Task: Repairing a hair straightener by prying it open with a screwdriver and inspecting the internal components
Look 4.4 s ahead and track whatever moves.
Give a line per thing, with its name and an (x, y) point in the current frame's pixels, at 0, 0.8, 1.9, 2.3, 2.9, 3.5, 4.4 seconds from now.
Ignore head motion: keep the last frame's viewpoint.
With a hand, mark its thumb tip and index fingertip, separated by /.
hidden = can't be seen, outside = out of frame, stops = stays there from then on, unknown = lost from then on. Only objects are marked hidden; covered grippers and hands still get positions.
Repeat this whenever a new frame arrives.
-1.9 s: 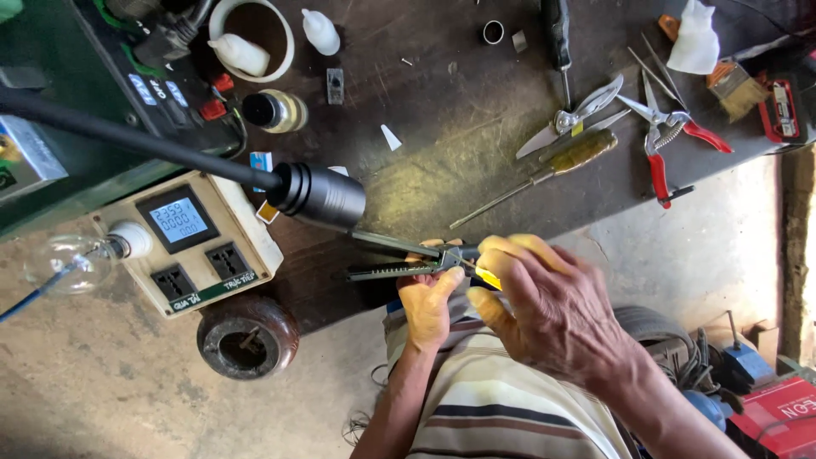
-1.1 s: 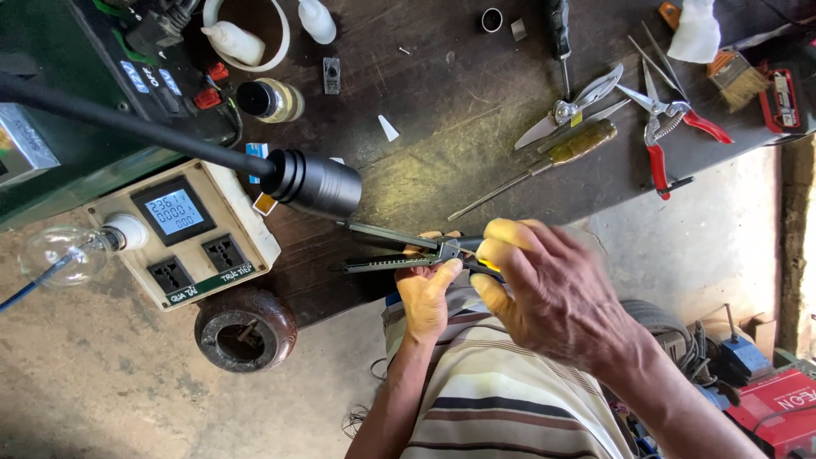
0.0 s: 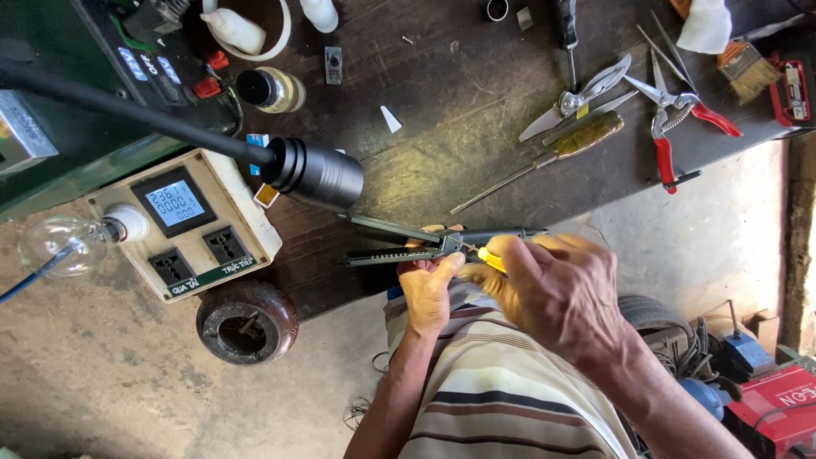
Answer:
black hair straightener: (442, 245) (443, 247) (504, 281) (499, 287) (489, 284) (486, 284) (468, 288)
yellow-handled screwdriver: (491, 260) (492, 260) (508, 258) (531, 285) (511, 266) (523, 281) (536, 300)
left hand: (465, 256)/(441, 228) (469, 260)/(445, 231) (510, 302)/(535, 277) (499, 307)/(498, 291) (491, 299)/(496, 272) (493, 301)/(490, 278) (476, 301)/(472, 276)
right hand: (477, 261)/(488, 255) (481, 263)/(496, 260) (545, 300)/(487, 273) (544, 329)/(514, 299) (526, 312)/(509, 267) (525, 307)/(537, 291) (539, 320)/(546, 299)

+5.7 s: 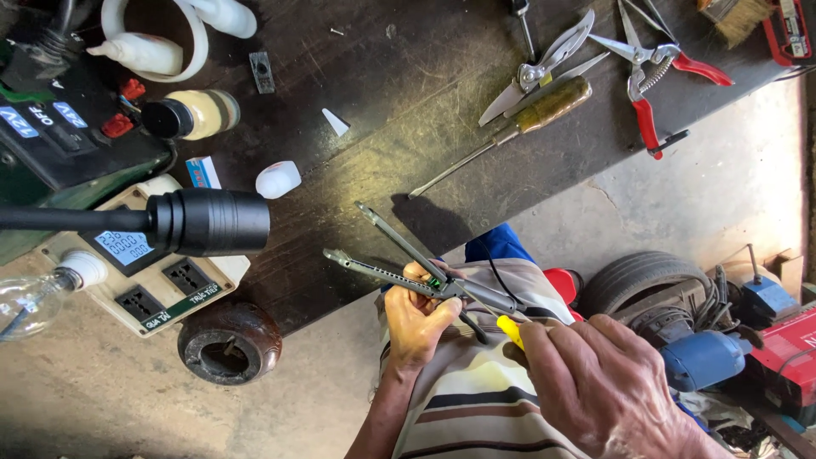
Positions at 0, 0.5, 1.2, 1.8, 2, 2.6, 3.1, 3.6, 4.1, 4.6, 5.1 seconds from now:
black hair straightener: (447, 288) (445, 285) (410, 262) (377, 281) (380, 291) (381, 306) (388, 296) (415, 290) (437, 285) (443, 277) (443, 278)
yellow-handled screwdriver: (507, 328) (511, 328) (535, 181) (352, 55) (336, 43) (353, 31) (429, 109) (486, 233) (498, 238) stops
left hand: (458, 302)/(450, 272) (458, 301)/(453, 275) (429, 267)/(421, 236) (404, 289)/(397, 268) (406, 298)/(405, 279) (392, 327)/(393, 307) (395, 318)/(393, 302) (416, 322)/(408, 314) (439, 317)/(426, 309) (449, 310)/(426, 301) (450, 311)/(428, 304)
right hand: (522, 345)/(522, 332) (511, 354)/(521, 331) (509, 178)/(506, 175) (340, 39)/(350, 54) (343, 38)/(349, 45) (341, 42)/(364, 30) (403, 109)/(410, 124) (453, 236)/(453, 235) (464, 237)/(466, 234) (464, 232)/(468, 234) (460, 234)/(466, 218)

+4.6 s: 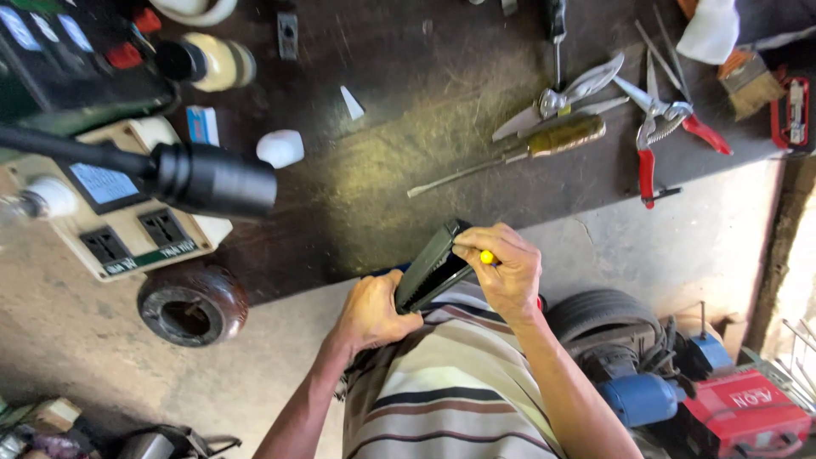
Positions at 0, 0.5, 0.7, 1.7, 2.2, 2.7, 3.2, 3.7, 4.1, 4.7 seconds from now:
yellow-handled screwdriver: (487, 258) (483, 255) (528, 249) (498, 289) (474, 285) (473, 279) (497, 291) (499, 287) (510, 281) (494, 285)
right hand: (455, 243)/(459, 245) (451, 243)/(460, 229) (505, 246)/(500, 229) (483, 294)/(503, 298) (464, 290)/(473, 276) (487, 297)/(469, 291) (482, 290)/(502, 293) (474, 297)/(511, 284) (479, 292)/(543, 305) (491, 299)/(517, 275)

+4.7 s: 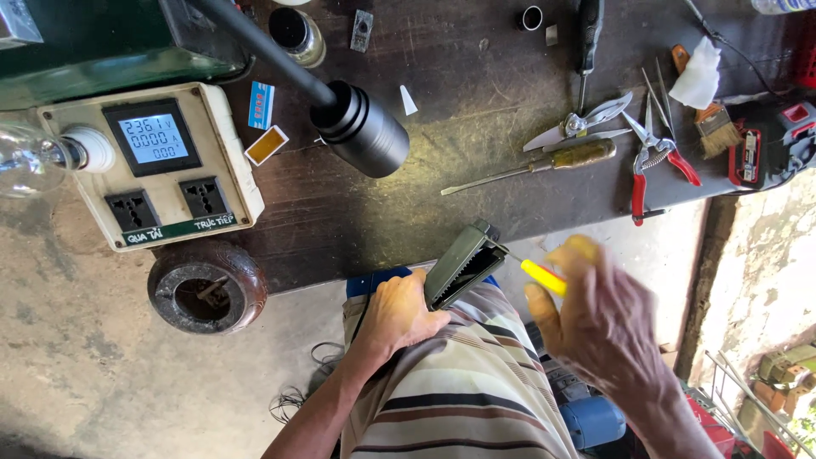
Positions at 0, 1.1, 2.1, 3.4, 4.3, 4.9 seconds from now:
right hand: (535, 286)/(562, 263) (534, 282)/(538, 282) (520, 277)/(542, 279) (524, 274)/(560, 283) (526, 274)/(548, 291) (545, 267)/(559, 285)

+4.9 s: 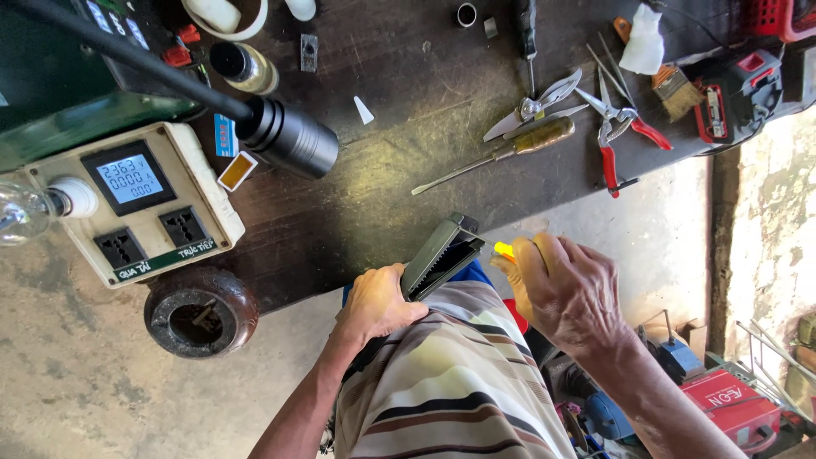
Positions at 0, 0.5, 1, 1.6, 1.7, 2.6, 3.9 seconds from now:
black hair straightener: (428, 268) (431, 271) (396, 265) (377, 274) (378, 268) (384, 252) (410, 241)
yellow-handled screwdriver: (504, 250) (502, 254) hidden hidden hidden hidden (463, 253)
left hand: (425, 307)/(408, 288) (419, 310)/(412, 297) (405, 300)/(374, 270) (400, 282)/(386, 272) (404, 275)/(391, 275) (403, 260)/(391, 253) (438, 255)/(409, 251)
right hand: (511, 250)/(526, 265) (490, 253)/(529, 279) (563, 140)/(591, 112) outside outside outside (423, 246)/(432, 247)

